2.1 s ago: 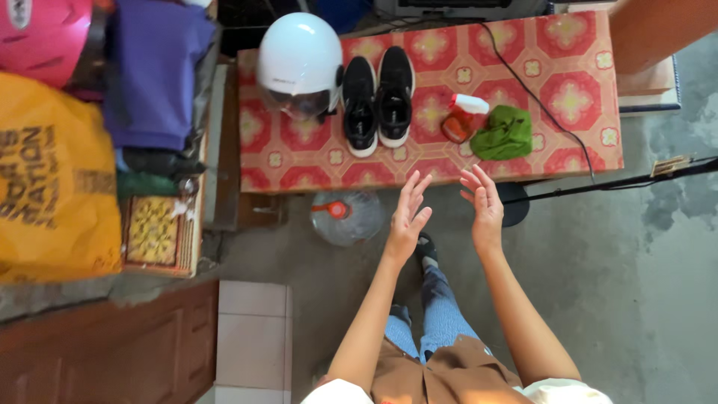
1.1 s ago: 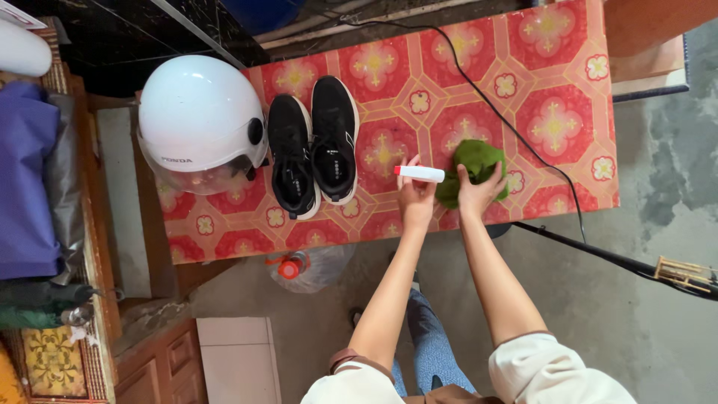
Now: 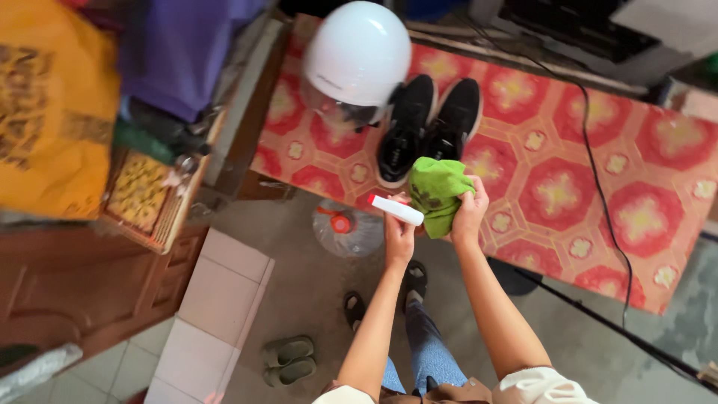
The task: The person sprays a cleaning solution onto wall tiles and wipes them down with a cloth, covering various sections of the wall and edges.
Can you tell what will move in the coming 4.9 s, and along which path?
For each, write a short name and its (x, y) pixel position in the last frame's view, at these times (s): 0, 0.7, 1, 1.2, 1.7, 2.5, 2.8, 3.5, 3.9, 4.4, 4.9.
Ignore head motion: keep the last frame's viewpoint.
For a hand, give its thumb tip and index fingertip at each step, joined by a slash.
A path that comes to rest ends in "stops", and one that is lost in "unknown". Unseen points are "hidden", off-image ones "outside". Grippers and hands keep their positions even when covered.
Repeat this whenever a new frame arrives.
orange spray bottle with white trigger head: (396, 211) (299, 256) (248, 301) (219, 330) (187, 368) outside outside outside outside outside outside
green cloth: (438, 194) (298, 224) (233, 273) (203, 302) (164, 345) (162, 385) (182, 391) outside outside outside outside
left hand: (415, 214)/(404, 198) (345, 238)/(327, 236) (301, 260)/(289, 273) (275, 279)/(267, 295) (249, 308)/(239, 328) (225, 366)/(234, 372) outside/(241, 397) outside outside outside outside
right hand: (461, 190)/(457, 182) (347, 201)/(341, 198) (290, 233)/(288, 234) (263, 255)/(261, 256) (226, 294)/(217, 295) (219, 342)/(211, 348) (218, 345)/(216, 352) (206, 394)/(216, 395) (213, 400)/(244, 403) outside outside

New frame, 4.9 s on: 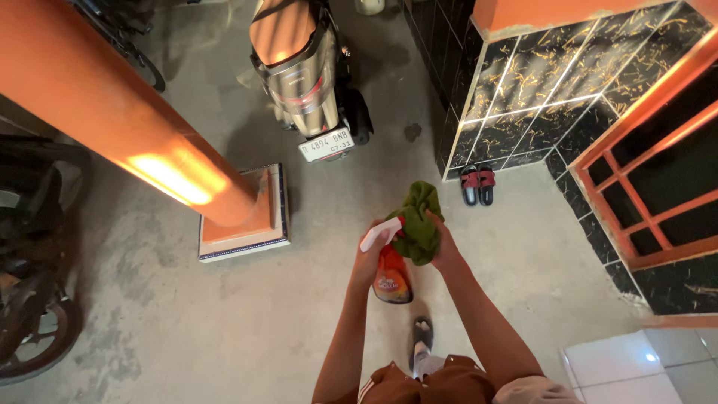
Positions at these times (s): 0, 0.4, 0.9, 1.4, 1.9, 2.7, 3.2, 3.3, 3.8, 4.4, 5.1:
orange spray bottle with white trigger head: (388, 261) (401, 201) (392, 119) (367, 42) outside outside outside outside outside outside outside
green cloth: (418, 223) (435, 168) (424, 98) (405, 35) outside outside outside outside outside outside outside
left hand: (386, 230)/(393, 224) (398, 180)/(397, 168) (393, 97)/(392, 92) (369, 31)/(367, 18) outside outside outside outside outside outside outside
right hand: (430, 210)/(410, 207) (460, 149)/(441, 142) (446, 75)/(426, 75) (425, 14)/(411, 15) outside outside outside outside outside outside outside

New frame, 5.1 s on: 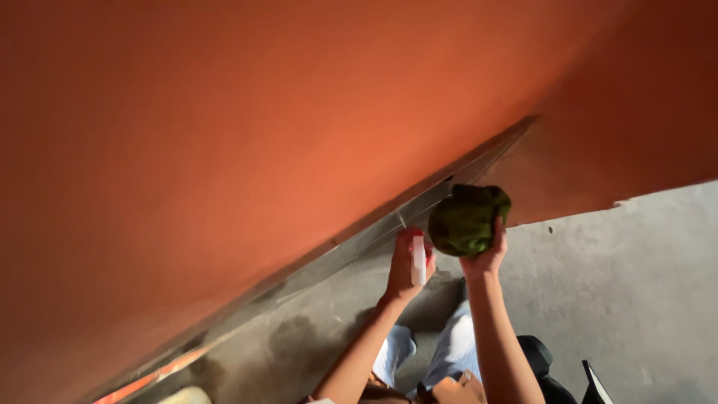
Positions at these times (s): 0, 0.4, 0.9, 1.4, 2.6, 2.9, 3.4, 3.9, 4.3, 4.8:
orange spray bottle with white trigger head: (421, 259) (419, 247) (407, 242) (405, 239) (385, 234) (377, 231) (369, 236) (370, 230) stops
green cloth: (468, 220) (463, 223) (459, 234) (452, 229) (426, 228) (422, 227) (400, 194) (455, 161) (404, 182) (469, 152)
left hand: (435, 255)/(421, 233) (428, 245)/(424, 225) (418, 242)/(418, 218) (415, 238)/(417, 219) (393, 232)/(392, 219) (386, 228)/(385, 219) (377, 227)/(378, 212) (377, 220)/(377, 205) stops
right hand: (501, 219)/(482, 201) (491, 224)/(475, 206) (485, 242)/(475, 222) (475, 235)/(469, 220) (443, 232)/(438, 218) (438, 231)/(433, 217) (388, 207)/(408, 192) (451, 162)/(468, 155) (388, 191)/(399, 177) (461, 154)/(482, 146)

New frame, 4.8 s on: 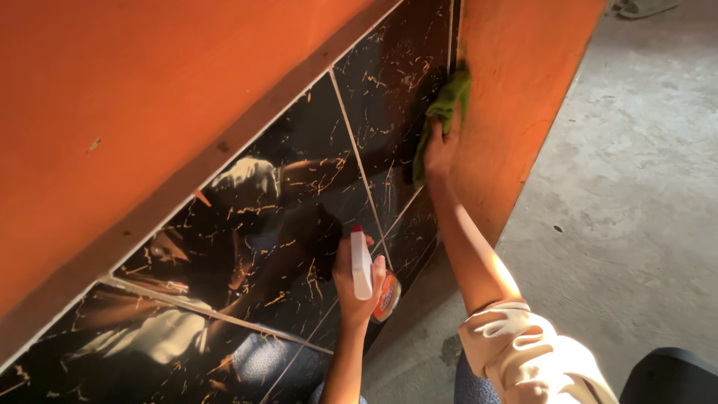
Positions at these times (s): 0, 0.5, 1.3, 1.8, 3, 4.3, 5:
orange spray bottle with white trigger head: (372, 278) (371, 273) (368, 274) (362, 273) (367, 275) (395, 270) (388, 268)
green cloth: (444, 114) (384, 166) (413, 100) (417, 71) (425, 27) (492, 18) (456, 148)
left hand: (377, 258)/(368, 241) (378, 251)/(364, 231) (374, 249)/(361, 228) (368, 247)/(352, 224) (374, 246)/(353, 222) (413, 243)/(387, 219) (400, 240)/(379, 221)
right hand: (436, 121)/(454, 99) (367, 200)/(374, 164) (391, 136)/(409, 93) (395, 104)/(410, 60) (396, 77)/(414, 14) (475, 30)/outside (439, 165)/(455, 146)

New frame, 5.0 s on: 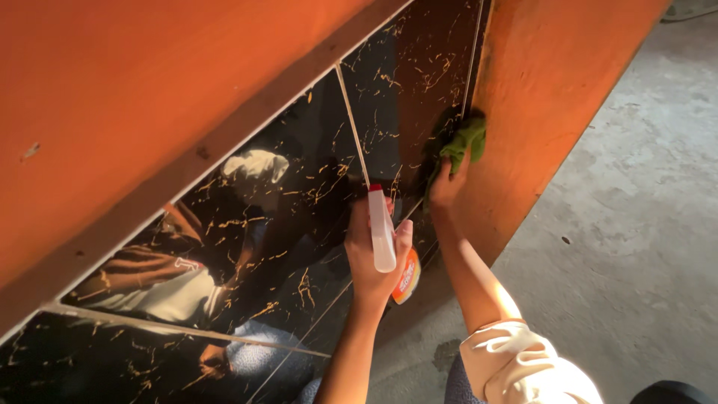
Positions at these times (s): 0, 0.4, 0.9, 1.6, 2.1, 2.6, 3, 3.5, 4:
orange spray bottle with white trigger head: (393, 248) (389, 251) (388, 249) (377, 273) (387, 277) (377, 274) (384, 275) stops
green cloth: (464, 141) (497, 23) (468, 109) (406, 206) (464, 138) (422, 170) (455, 126) (465, 100) (450, 74)
left hand: (406, 221)/(387, 201) (402, 225)/(383, 202) (401, 222)/(381, 203) (393, 247)/(374, 230) (398, 258)/(382, 234) (387, 249)/(370, 227) (397, 253)/(379, 232) (396, 250)/(377, 225) (396, 254)/(377, 232)
right hand: (447, 157)/(464, 140) (471, 55)/(502, 18) (448, 128)/(472, 105) (388, 225)/(400, 203) (449, 158)/(468, 136) (397, 197)/(415, 166) (430, 152)/(448, 120) (441, 124)/(469, 94) (417, 116)/(440, 64)

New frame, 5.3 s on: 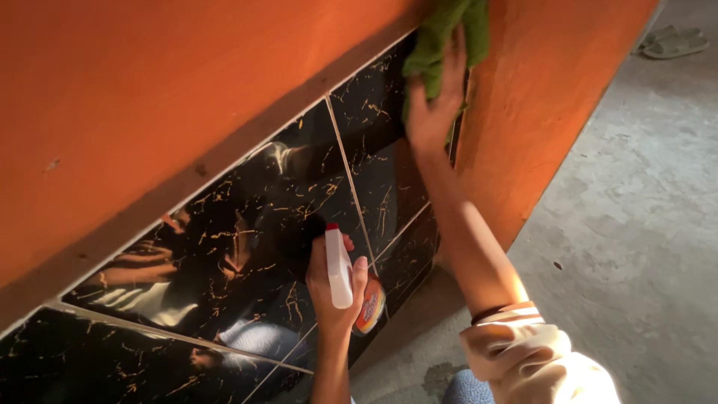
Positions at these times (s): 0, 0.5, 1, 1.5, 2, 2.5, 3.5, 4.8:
orange spray bottle with white trigger head: (352, 283) (373, 293) (393, 316) (392, 312) (393, 312) (394, 311) (395, 319) (391, 319)
green cloth: (445, 39) (427, 123) (448, 188) (442, 200) (449, 194) (444, 206) (453, 209) (403, 263)
left hand: (361, 259)/(344, 239) (386, 276)/(366, 254) (409, 311)/(395, 289) (405, 310)/(392, 287) (408, 314)/(395, 287) (408, 311)/(390, 285) (408, 319)/(392, 293) (404, 319)/(389, 292)
right hand: (417, 75)/(441, 27) (400, 162)/(419, 122) (433, 210)/(443, 185) (418, 219)/(443, 199) (430, 212)/(444, 193) (424, 225)/(447, 209) (436, 225)/(456, 211) (380, 281)/(397, 262)

